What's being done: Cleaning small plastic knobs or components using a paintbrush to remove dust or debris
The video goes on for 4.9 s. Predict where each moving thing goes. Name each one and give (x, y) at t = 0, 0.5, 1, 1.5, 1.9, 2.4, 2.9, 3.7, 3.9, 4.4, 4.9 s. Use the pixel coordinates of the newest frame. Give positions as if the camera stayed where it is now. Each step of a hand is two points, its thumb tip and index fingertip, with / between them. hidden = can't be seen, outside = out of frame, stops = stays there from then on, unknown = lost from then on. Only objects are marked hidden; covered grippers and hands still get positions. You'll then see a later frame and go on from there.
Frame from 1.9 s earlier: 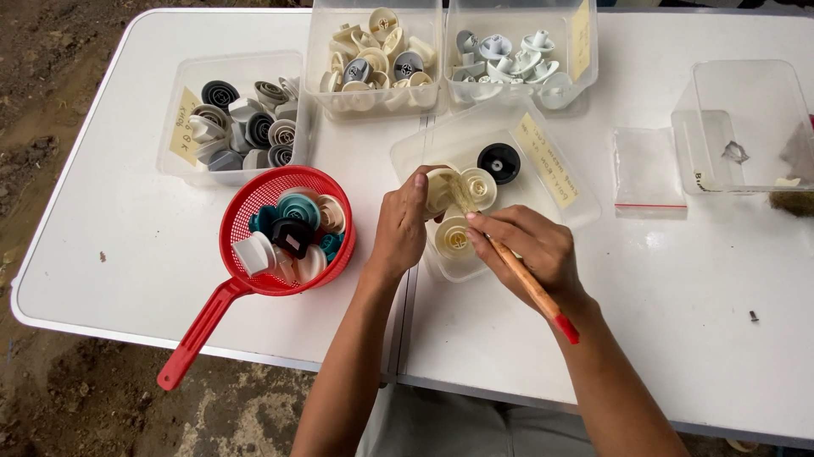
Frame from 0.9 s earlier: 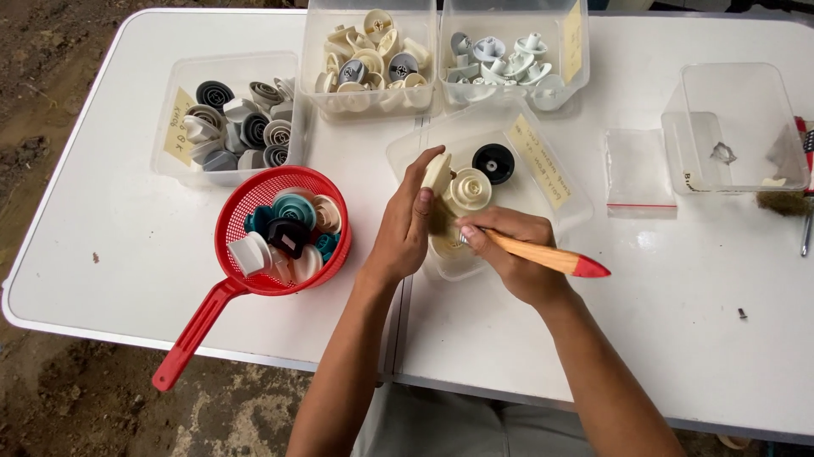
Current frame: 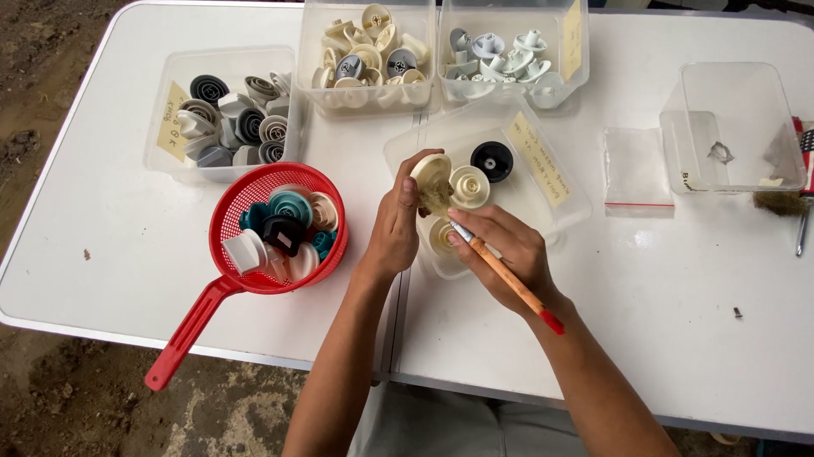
wooden paintbrush with red tip: (496, 264) (485, 267) (520, 248) (516, 244) (503, 250) (515, 254) (533, 233) (517, 253) (517, 247) (564, 229) (533, 247)
left hand: (406, 178)/(437, 152) (400, 173)/(432, 145) (416, 178)/(437, 141) (427, 182)/(436, 139) (401, 173)/(438, 154) (427, 181)/(445, 146) (432, 182)/(437, 144) (432, 179)/(450, 171) (435, 179)/(449, 164) (434, 180)/(430, 137) (422, 176)/(435, 141)
right hand: (451, 232)/(446, 215) (456, 227)/(451, 217) (477, 212)/(472, 194) (464, 221)/(458, 200) (469, 213)/(467, 196) (469, 218)/(462, 207) (485, 213)/(475, 198) (478, 213)/(476, 193) (475, 209)/(468, 194) (516, 202)/(498, 190) (476, 215)/(469, 208)

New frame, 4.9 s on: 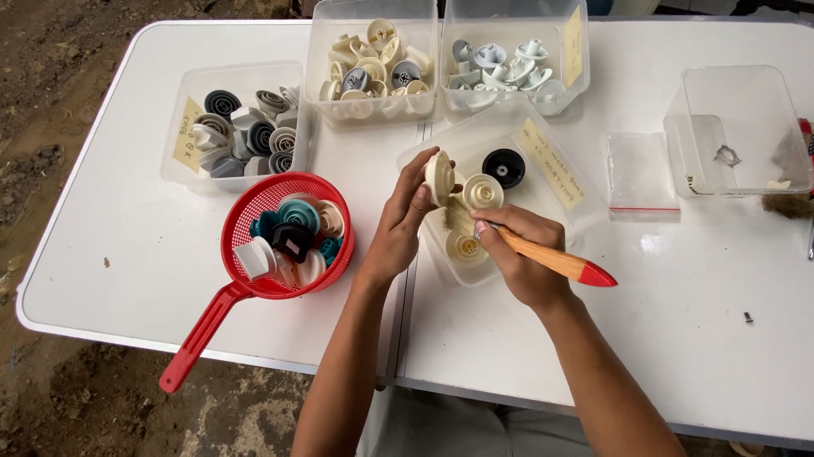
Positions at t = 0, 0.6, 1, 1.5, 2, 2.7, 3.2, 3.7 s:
wooden paintbrush with red tip: (534, 251) (496, 266) (498, 266) (554, 238) (526, 260) (521, 269) (521, 271) (525, 275)
cream plastic knob: (439, 178) (434, 186) (443, 186) (439, 181) (446, 179) (454, 189) stops
left hand: (424, 184)/(436, 150) (403, 179)/(433, 154) (421, 183)/(442, 153) (442, 192)/(428, 147) (455, 208)/(439, 154) (454, 213)/(455, 160) (450, 214)/(461, 168) (450, 211)/(463, 168)
right hand: (477, 221)/(470, 214) (473, 220)/(467, 214) (461, 228)/(455, 221) (498, 215)/(485, 212) (479, 221)/(470, 216) (473, 222)/(467, 218) (476, 225)/(467, 225) (480, 226)/(469, 222)

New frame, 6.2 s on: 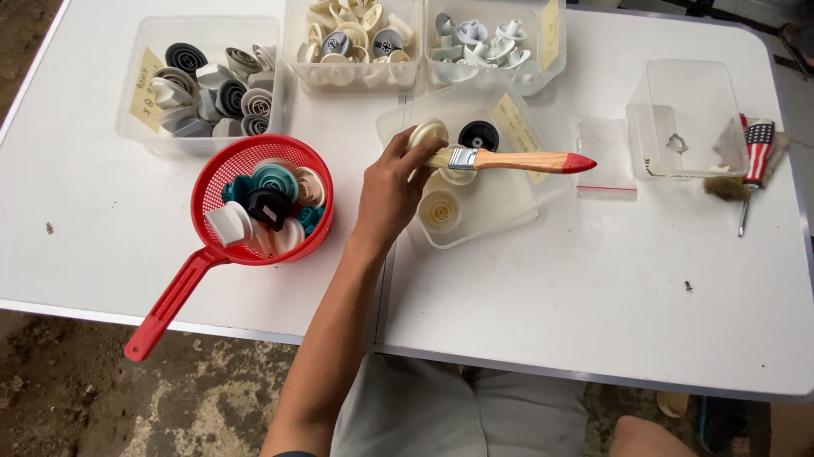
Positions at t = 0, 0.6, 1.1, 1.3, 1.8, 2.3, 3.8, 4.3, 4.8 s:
wooden paintbrush with red tip: (509, 160) (498, 154) (520, 179) (508, 211) (522, 222) (534, 204) (504, 220) (509, 226) (522, 231)
cream plastic knob: (427, 138) (426, 140) (425, 144) (425, 143) (432, 152) (436, 158) (436, 152) (433, 151) (440, 162)
left hand: (430, 163)/(444, 144) (429, 162)/(440, 141) (433, 166)/(426, 115) (424, 168)/(423, 114) (433, 165)/(439, 133) (429, 166)/(446, 149) (440, 165)/(435, 131) (438, 176)/(430, 119) (442, 189)/(446, 128)
right hand: outside/(623, 441) (494, 171)/(502, 121) (505, 168)/(501, 143) (481, 192)/(467, 186) (507, 199)/(486, 194) (530, 191)/(511, 174) (490, 200)/(479, 187) (492, 201)/(477, 198) (509, 208)/(491, 199)

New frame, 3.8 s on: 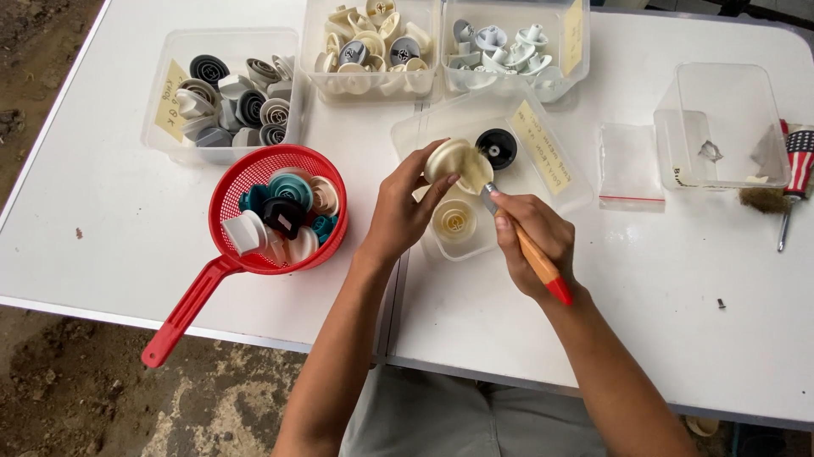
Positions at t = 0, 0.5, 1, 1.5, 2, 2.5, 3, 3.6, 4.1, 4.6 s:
wooden paintbrush with red tip: (519, 234) (524, 240) (538, 245) (533, 235) (539, 235) (526, 236) (532, 221) (523, 247) (512, 242) (514, 239)
left hand: (454, 176)/(448, 141) (451, 187)/(444, 130) (455, 200)/(460, 139) (461, 200)/(459, 143) (448, 197)/(453, 133) (442, 204)/(466, 145) (443, 197)/(462, 146) (442, 200)/(457, 143) (449, 198)/(451, 137) (447, 198)/(455, 144)
right hand: (504, 214)/(493, 199) (506, 215)/(491, 211) (524, 221)/(506, 211) (525, 220)/(510, 204) (530, 209)/(509, 202) (499, 217)/(488, 212) (512, 201)/(504, 196) (498, 222)/(489, 225) (486, 216)/(486, 213) (490, 214)/(486, 212)

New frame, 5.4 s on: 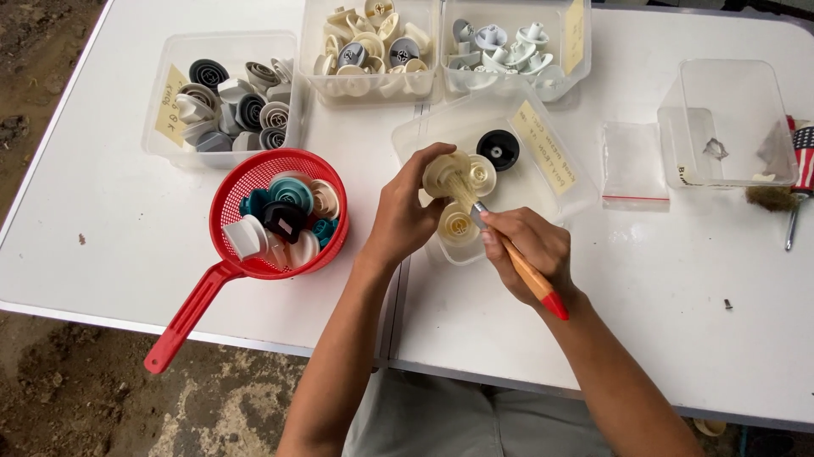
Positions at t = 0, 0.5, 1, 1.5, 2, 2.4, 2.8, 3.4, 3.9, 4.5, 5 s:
wooden paintbrush with red tip: (509, 250) (520, 256) (529, 266) (524, 247) (522, 247) (525, 245) (529, 238) (526, 238) (516, 249) (538, 246) (536, 249)
left hand: (448, 200)/(450, 143) (448, 201)/(459, 150) (449, 200)/(463, 150) (452, 202)/(468, 152) (453, 203)/(466, 153) (455, 203)/(467, 151) (446, 205)/(473, 153) (457, 205)/(474, 153) (449, 206)/(467, 157) (457, 195)/(459, 146) (451, 211)/(467, 158)
right hand: (484, 226)/(482, 223) (499, 230)/(490, 230) (512, 236)/(497, 238) (509, 227)/(499, 216) (494, 219)/(493, 217) (503, 219)/(496, 213) (508, 218)/(489, 210) (507, 209)/(500, 213) (489, 221)/(485, 221) (521, 218)/(499, 222) (519, 218)/(494, 222)

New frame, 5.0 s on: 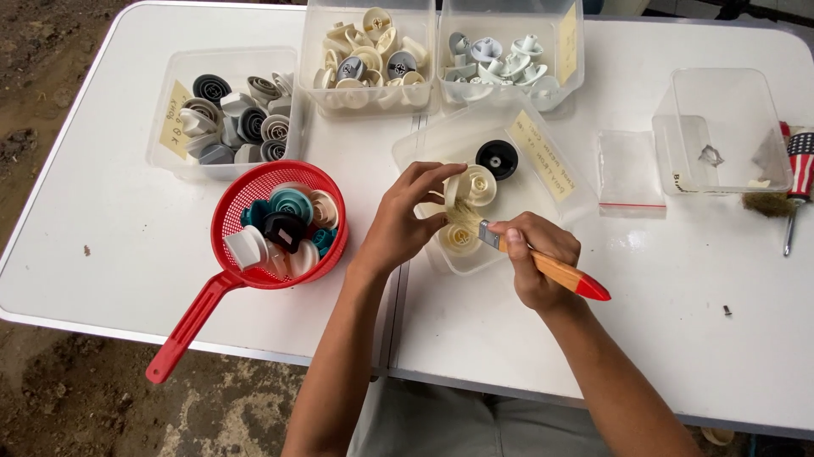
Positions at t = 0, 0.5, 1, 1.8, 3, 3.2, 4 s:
wooden paintbrush with red tip: (532, 256) (532, 251) (567, 235) (549, 260) (563, 222) (540, 239) (499, 254)
cream plastic knob: (452, 193) (467, 207) stops
cream plastic knob: hidden (439, 179) (450, 175) (468, 169) (428, 183) stops
left hand: (448, 219)/(462, 167) (457, 211)/(468, 208) (450, 210)/(477, 172) (464, 148)/(490, 136) (399, 164)/(413, 139) (301, 207)/(300, 181) (285, 226)/(286, 201)
right hand: (514, 226)/(490, 230) (517, 218)/(495, 230) (570, 206)/(536, 211) (536, 227)/(510, 229) (563, 201)/(542, 192) (530, 213)/(513, 209) (485, 231)/(467, 227)

